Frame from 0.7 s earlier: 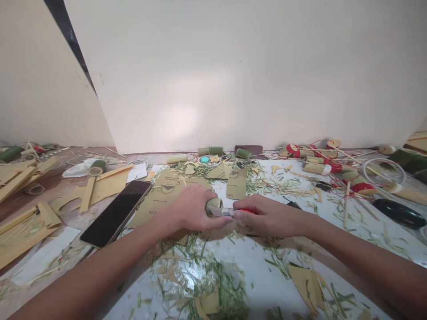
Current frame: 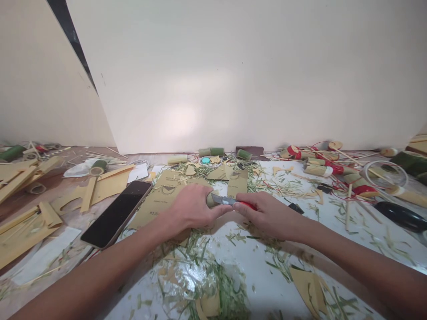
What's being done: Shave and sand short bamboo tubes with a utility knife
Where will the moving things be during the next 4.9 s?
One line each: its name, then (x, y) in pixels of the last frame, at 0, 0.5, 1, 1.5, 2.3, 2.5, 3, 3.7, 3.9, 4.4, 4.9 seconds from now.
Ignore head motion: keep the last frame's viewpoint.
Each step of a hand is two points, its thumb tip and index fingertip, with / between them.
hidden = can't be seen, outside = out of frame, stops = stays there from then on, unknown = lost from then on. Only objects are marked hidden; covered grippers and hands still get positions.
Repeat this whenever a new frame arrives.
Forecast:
short pale green bamboo tube: (211, 200) (210, 197) (213, 207) (216, 211) (212, 199) (212, 204) (216, 213) (217, 215) (217, 213) (213, 207) (213, 202)
red utility knife: (242, 204) (243, 200) (243, 214) (243, 216) (245, 195) (243, 211) (244, 226) (244, 226) (243, 222) (245, 209) (244, 206)
left hand: (233, 206)/(207, 209) (230, 199)/(207, 204) (235, 224)/(208, 212) (233, 226)/(210, 219) (231, 205)/(209, 208) (235, 217)/(209, 211) (238, 239)/(212, 219) (236, 235)/(211, 221) (233, 231)/(211, 219) (234, 217)/(211, 214) (239, 209)/(213, 211)
right hand: (233, 202)/(248, 216) (235, 196)/(251, 209) (231, 216)/(250, 226) (232, 223)/(253, 230) (238, 192)/(254, 205) (232, 209)/(253, 220) (236, 229)/(259, 236) (234, 229)/(255, 240) (230, 226)/(251, 236) (230, 213)/(254, 223) (235, 207)/(248, 215)

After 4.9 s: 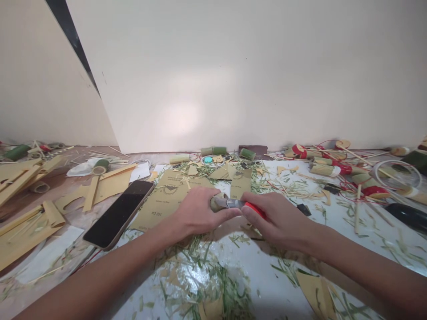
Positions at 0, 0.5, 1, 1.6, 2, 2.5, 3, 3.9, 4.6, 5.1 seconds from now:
short pale green bamboo tube: (216, 203) (219, 202) (218, 206) (219, 208) (219, 211) (222, 199) (223, 205) (222, 204) (223, 197) (223, 198)
red utility knife: (248, 207) (259, 192) (249, 205) (249, 209) (250, 222) (263, 196) (256, 209) (294, 159) (257, 202) (257, 200)
left hand: (243, 210)/(216, 212) (236, 210)/(216, 212) (224, 217)/(218, 215) (223, 220)/(214, 218) (223, 222)/(214, 220) (234, 208)/(228, 205) (237, 215)/(229, 216) (236, 211)/(224, 213) (239, 207)/(233, 206) (238, 208)/(231, 206)
right hand: (239, 208)/(252, 217) (250, 198)/(261, 207) (240, 204)/(257, 218) (239, 209)/(252, 223) (236, 215)/(254, 230) (249, 198)/(261, 208) (244, 214)/(261, 214) (276, 168)/(286, 170) (244, 206)/(258, 207) (239, 206)/(252, 207)

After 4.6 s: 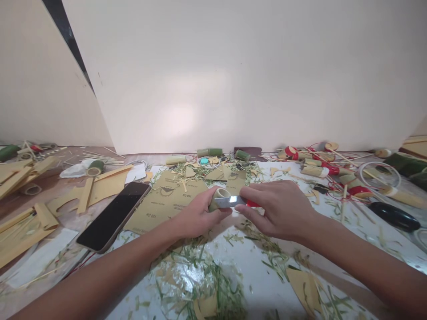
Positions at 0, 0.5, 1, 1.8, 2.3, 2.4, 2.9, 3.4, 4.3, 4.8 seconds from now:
short pale green bamboo tube: (218, 198) (218, 199) (218, 201) (221, 211) (212, 198) stops
red utility knife: (250, 203) (250, 201) (264, 190) (263, 180) (245, 204) (241, 207) (236, 208) (237, 208) (242, 205) (240, 204)
left hand: (232, 208)/(227, 207) (232, 209)/(225, 206) (231, 210)/(227, 208) (233, 219)/(227, 216) (232, 209)/(225, 196) (232, 211)/(228, 200) (231, 215)/(226, 205) (231, 214)/(226, 205) (230, 208)/(225, 201) (230, 208)/(225, 198)
right hand: (237, 207)/(250, 207) (233, 206)/(246, 207) (249, 188)/(261, 193) (254, 180)/(263, 182) (232, 202)/(242, 210) (229, 206)/(239, 212) (226, 210)/(233, 212) (227, 209)/(234, 211) (231, 204)/(243, 210) (230, 205)/(242, 210)

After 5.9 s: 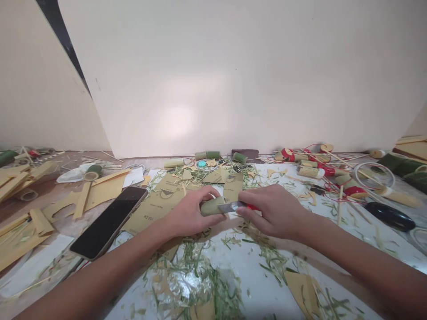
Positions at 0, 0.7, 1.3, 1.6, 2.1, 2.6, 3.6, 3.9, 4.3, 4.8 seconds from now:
red utility knife: (247, 206) (244, 212) (255, 194) (245, 214) (244, 214) (243, 213) (243, 214) (273, 176) (244, 206) (246, 209)
left hand: (223, 217)/(219, 202) (216, 220)/(222, 209) (219, 223)/(220, 210) (219, 221)/(224, 211) (215, 222)/(223, 211) (214, 219)/(221, 212) (219, 219)/(218, 211) (225, 221)/(218, 209) (223, 209)/(221, 196) (224, 215)/(226, 206)
right hand: (237, 208)/(250, 212) (232, 216)/(245, 217) (244, 194)/(257, 199) (233, 217)/(247, 220) (234, 218)/(247, 220) (231, 219)/(244, 218) (233, 214)/(246, 216) (255, 177)/(268, 182) (235, 209)/(245, 209) (235, 214)/(246, 211)

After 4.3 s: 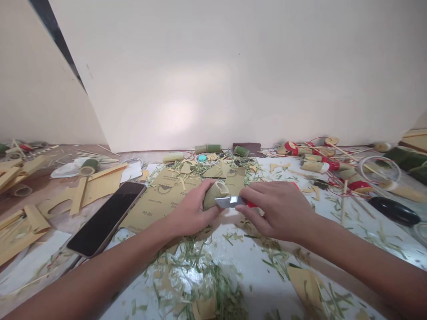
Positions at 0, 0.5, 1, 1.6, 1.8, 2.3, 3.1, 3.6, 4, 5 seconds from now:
short pale green bamboo tube: (215, 195) (217, 202) (220, 209) (214, 205) (215, 208) (214, 204) (213, 213) (213, 212) (213, 213) (215, 217)
red utility knife: (248, 202) (250, 205) (274, 162) (251, 204) (247, 212) (248, 204) (247, 212) (245, 212) (244, 213) (245, 225)
left hand: (225, 205)/(223, 191) (227, 212)/(228, 201) (230, 218)/(227, 205) (227, 212)/(229, 202) (225, 218)/(227, 212) (228, 211)/(221, 209) (224, 224)/(215, 221) (224, 224)/(215, 220) (223, 223)/(215, 220) (222, 231)/(216, 227)
right hand: (238, 205)/(248, 205) (239, 210)/(249, 207) (263, 169)/(270, 173) (238, 209)/(248, 211) (236, 217)/(249, 220) (235, 208)/(246, 208) (235, 210)/(246, 221) (235, 210)/(243, 220) (234, 209)/(243, 221) (229, 214)/(241, 233)

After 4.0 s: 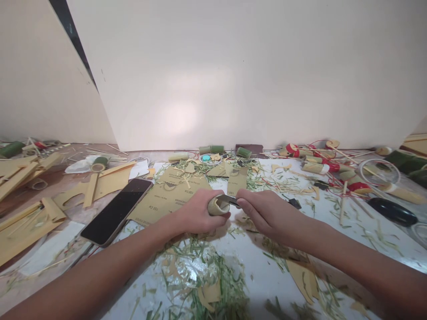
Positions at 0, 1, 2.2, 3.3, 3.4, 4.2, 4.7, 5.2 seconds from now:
short pale green bamboo tube: (218, 206) (219, 211) (217, 209) (219, 210) (217, 210) (219, 213) (220, 197) (218, 196)
red utility knife: (247, 206) (248, 216) (248, 211) (255, 216) (248, 212) (250, 220) (262, 202) (255, 213)
left hand: (227, 216)/(220, 213) (226, 223)/(220, 219) (225, 221)/(220, 219) (222, 223)/(216, 220) (223, 223)/(218, 219) (224, 226)/(218, 221) (231, 206)/(227, 196) (232, 203)/(229, 197)
right hand: (237, 202)/(245, 214) (233, 206)/(244, 224) (234, 203)/(247, 217) (235, 197)/(253, 220) (235, 203)/(247, 220) (232, 208)/(242, 227) (248, 182)/(257, 207) (238, 196)/(253, 218)

